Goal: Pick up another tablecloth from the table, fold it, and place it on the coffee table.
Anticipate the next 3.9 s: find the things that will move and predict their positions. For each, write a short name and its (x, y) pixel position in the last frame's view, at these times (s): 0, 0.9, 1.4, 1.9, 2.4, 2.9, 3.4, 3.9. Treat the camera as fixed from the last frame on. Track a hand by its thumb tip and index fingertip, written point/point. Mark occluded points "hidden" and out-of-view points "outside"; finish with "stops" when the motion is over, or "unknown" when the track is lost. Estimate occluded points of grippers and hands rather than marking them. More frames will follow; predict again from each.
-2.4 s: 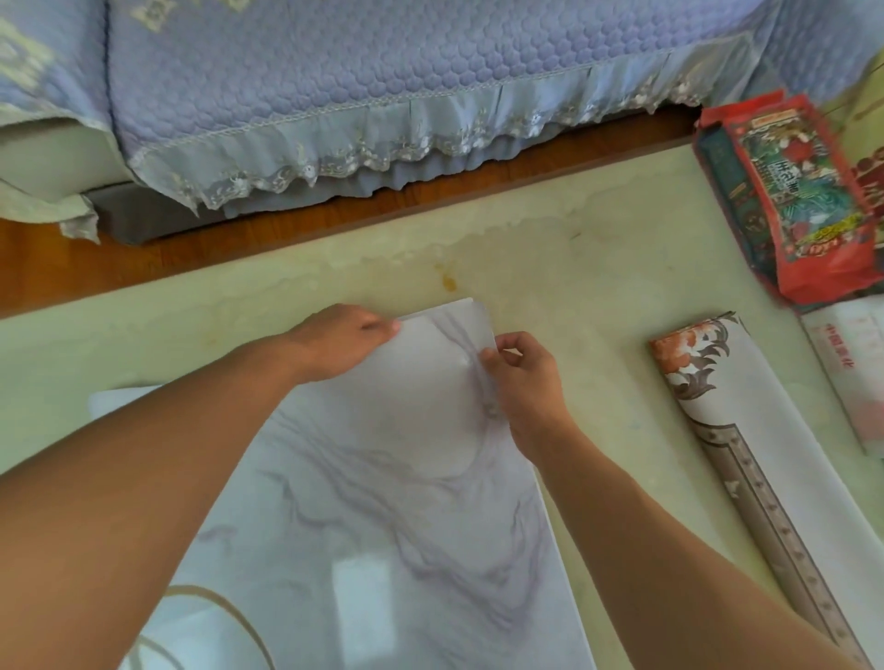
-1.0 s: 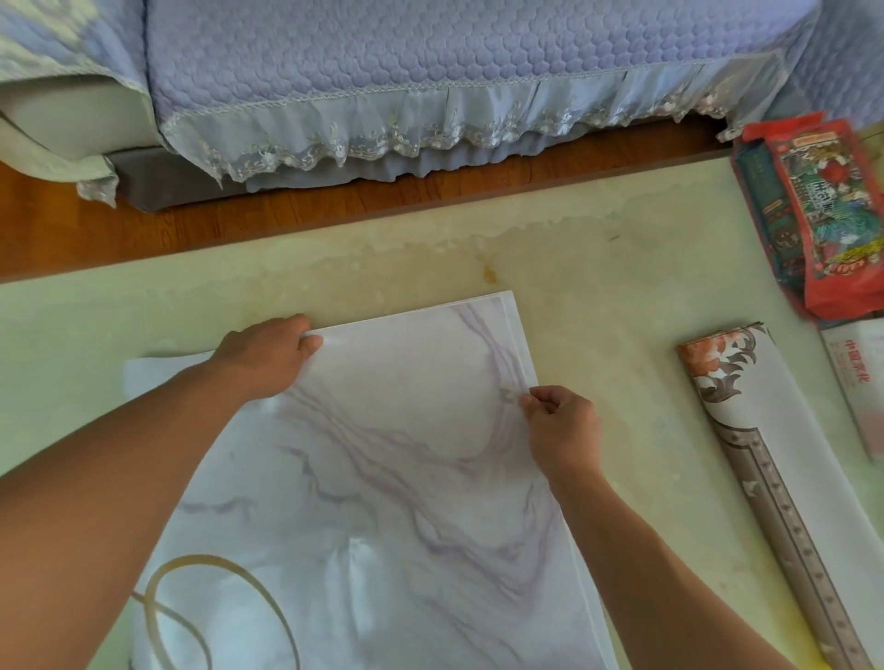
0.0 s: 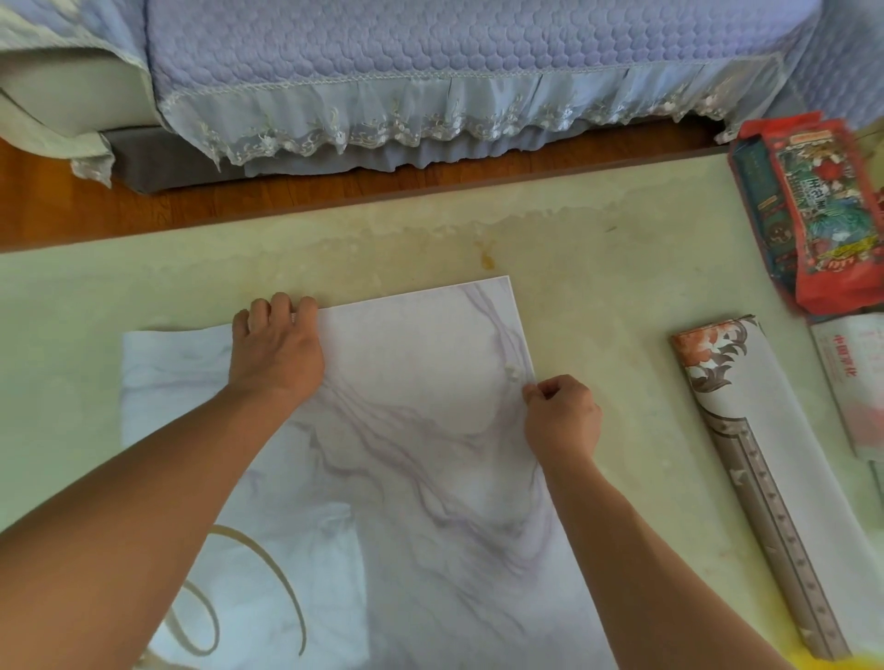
white marble-pattern tablecloth with gold lettering: (352, 490) (350, 501) (343, 550) (358, 523) (340, 520) (356, 529) (297, 536) (280, 557)
left hand: (298, 337)/(301, 307) outside outside outside outside outside outside outside
right hand: (538, 386)/(538, 397) (374, 633)/(369, 591) (548, 665)/(556, 600) (563, 669)/(576, 599) outside/(458, 620) outside/(508, 615) (113, 643)/(139, 553) (82, 454)/(114, 379)

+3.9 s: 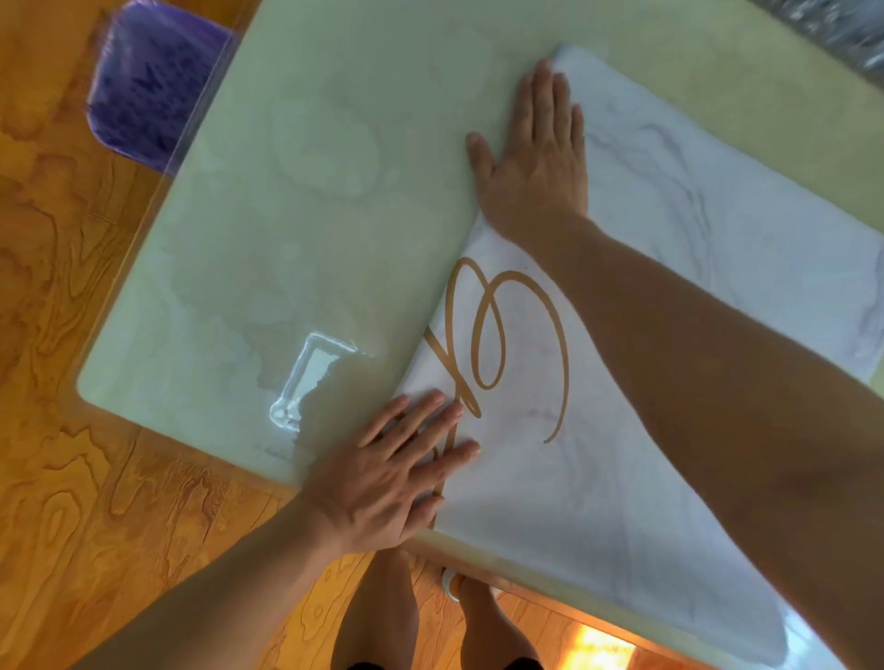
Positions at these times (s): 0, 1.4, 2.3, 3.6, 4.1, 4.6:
white marble-pattern tablecloth with gold lettering: (635, 366) (626, 391) (641, 375) (716, 322) (701, 267) (718, 259)
left hand: (439, 487)/(468, 428) (432, 482)/(462, 426) (423, 522)/(463, 458) (495, 326)/(493, 316) (498, 199)/(477, 210) (516, 187)/(495, 167)
right hand: (481, 136)/(539, 80) (478, 122)/(522, 76) (594, 599)/(616, 537) (852, 452)/(847, 437) (753, 333)/(799, 311) (782, 289)/(838, 259)

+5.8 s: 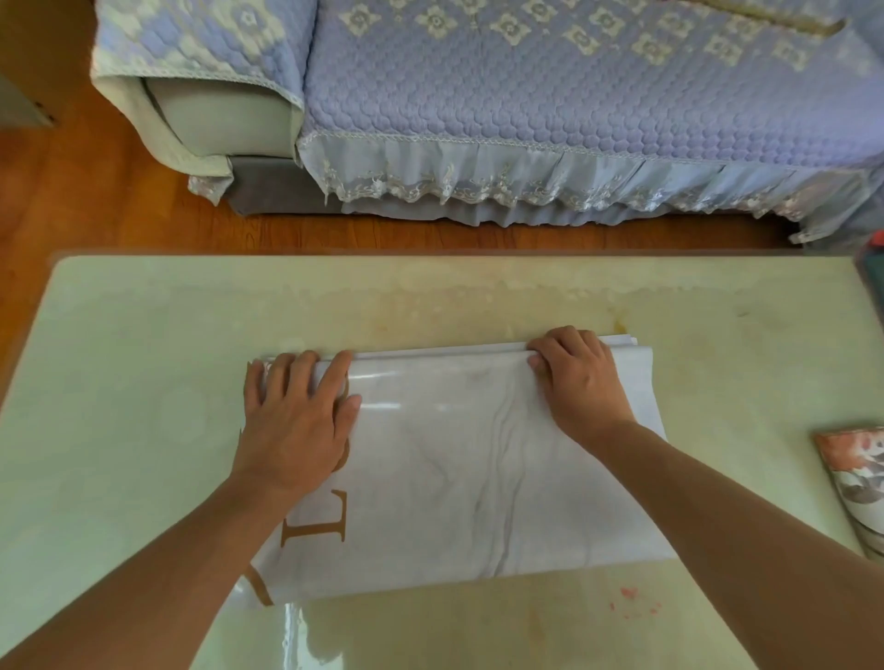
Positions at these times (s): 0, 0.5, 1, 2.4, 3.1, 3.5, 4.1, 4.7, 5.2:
white marble-pattern tablecloth with gold lettering: (449, 463) (464, 464) (448, 455) (446, 451) (447, 454) (450, 453) (465, 453) stops
left hand: (344, 397)/(335, 362) (327, 364)/(320, 366) (314, 358)/(305, 365) (356, 524)/(332, 461) (498, 483)/(488, 434) (497, 474)/(487, 434) (325, 508)/(300, 443) (315, 461)/(295, 409) (295, 392)/(273, 347)
right hand: (538, 354)/(538, 352) (556, 325)/(566, 359) (549, 321)/(566, 342) (591, 459)/(614, 420) (597, 462)/(616, 422) (520, 475)/(539, 442) (528, 488)/(543, 450) (358, 377)/(390, 327) (390, 370)/(403, 335)

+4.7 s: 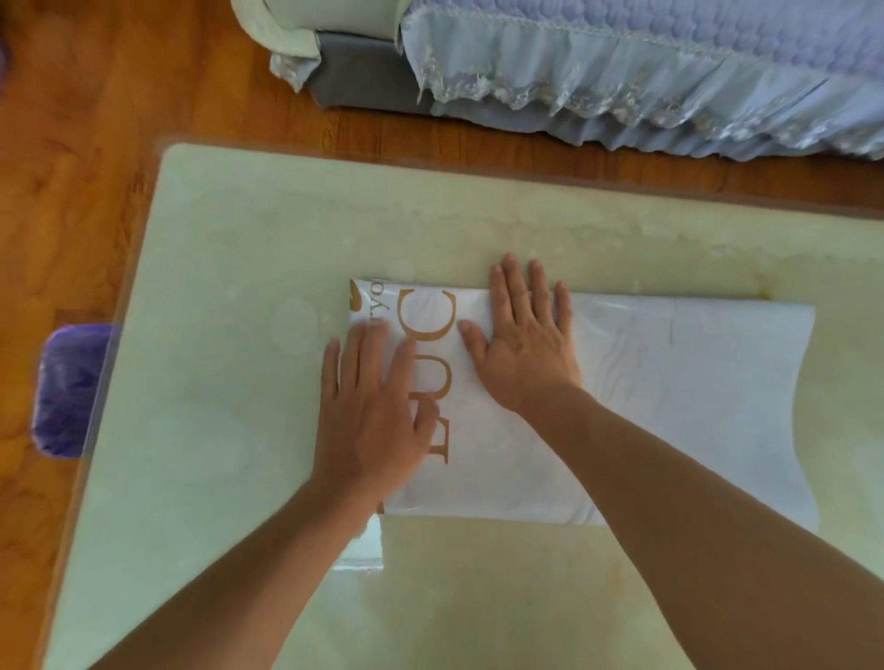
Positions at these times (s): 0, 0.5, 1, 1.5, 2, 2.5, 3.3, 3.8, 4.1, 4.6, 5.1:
white marble-pattern tablecloth with gold lettering: (573, 405) (575, 408) (559, 404) (561, 406) (558, 408) (556, 402) (567, 410) (577, 421) (594, 423) (772, 456) (703, 435)
left hand: (421, 395)/(403, 339) (404, 322)/(384, 272) (362, 300)/(348, 259) (362, 311)/(374, 283) (442, 336)/(390, 278) (376, 382)/(345, 337) (393, 433)/(398, 405) (412, 441)/(421, 408) (434, 459)/(456, 401) (766, 519)/(743, 366) (633, 576)/(598, 465)
right hand: (471, 317)/(506, 265) (503, 313)/(520, 276) (517, 279)/(530, 300) (499, 281)/(515, 289) (630, 331)/(663, 282) (683, 315)/(731, 278) (536, 329)/(551, 279) (554, 462)/(572, 410) (551, 353)/(576, 298) (857, 258)/(715, 295) (780, 408)/(763, 405)

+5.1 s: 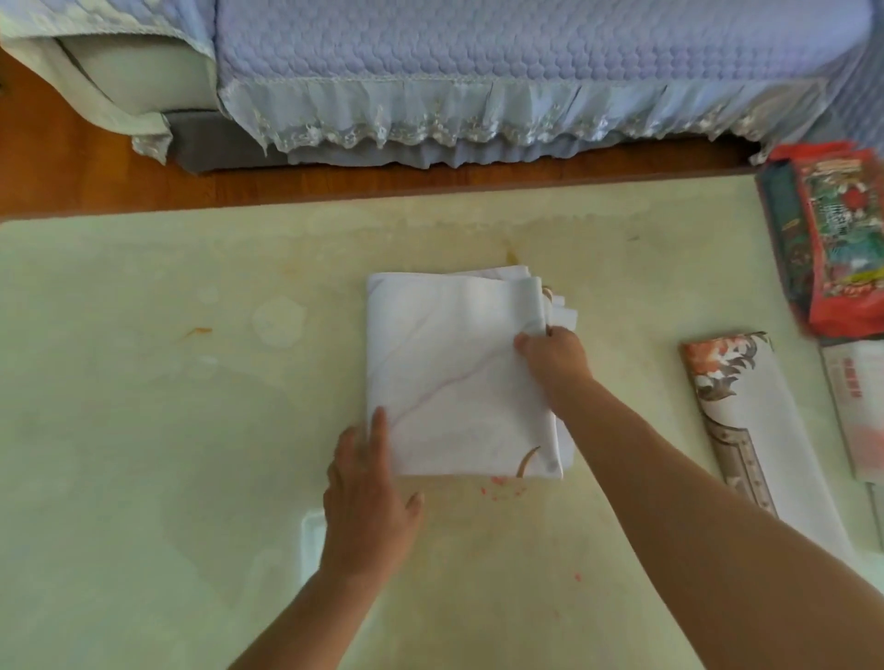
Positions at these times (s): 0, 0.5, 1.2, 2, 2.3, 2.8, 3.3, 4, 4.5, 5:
white marble-pattern tablecloth with gold lettering: (466, 373) (381, 368) (347, 373) (397, 357) (440, 363) (457, 360) (460, 363) (451, 361) stops
left hand: (421, 501)/(377, 413) (215, 331)/(223, 325) (157, 377)/(178, 371) (360, 320)/(370, 269) (514, 345)/(487, 322) (457, 360)/(455, 319) (408, 286)/(398, 272) (441, 368)/(428, 320) (454, 385)/(434, 328) (429, 328)/(420, 273)
right hand: (521, 339)/(522, 342) (289, 330)/(285, 315) (463, 271)/(475, 261) (406, 255)/(398, 254) (529, 184)/(489, 216) (500, 313)/(516, 318) (533, 302)/(533, 317) (524, 274)/(529, 294) (456, 322)/(461, 278) (481, 339)/(501, 292)

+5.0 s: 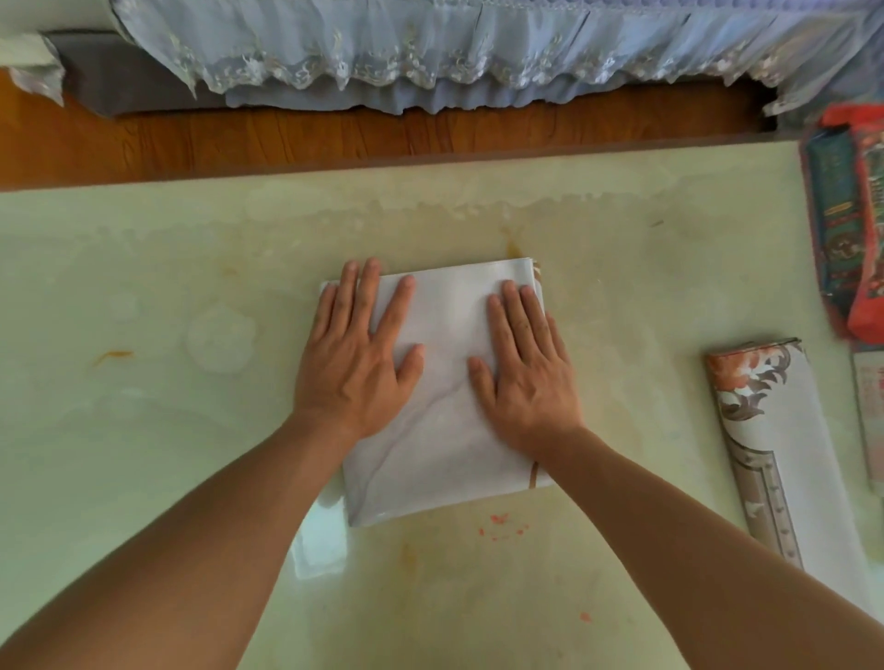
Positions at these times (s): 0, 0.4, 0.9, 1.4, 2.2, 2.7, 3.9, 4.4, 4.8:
white marble-pattern tablecloth with gold lettering: (442, 387) (443, 390) (446, 382) (446, 381) (444, 428) (428, 493) (251, 628) (244, 628) (211, 613)
left hand: (413, 344)/(400, 275) (416, 346)/(400, 280) (445, 440)/(437, 371) (400, 521)/(407, 442) (405, 569)/(439, 513) (326, 567)/(340, 502) (110, 659)/(182, 607) outside/(154, 653) outside/(119, 625)
right hand: (477, 357)/(501, 298) (447, 346)/(465, 279) (448, 345)/(465, 278) (502, 443)/(502, 380) (577, 499)/(537, 459) (537, 590)/(504, 563) (366, 630)/(342, 555) outside/(338, 609) (298, 666)/(309, 628)

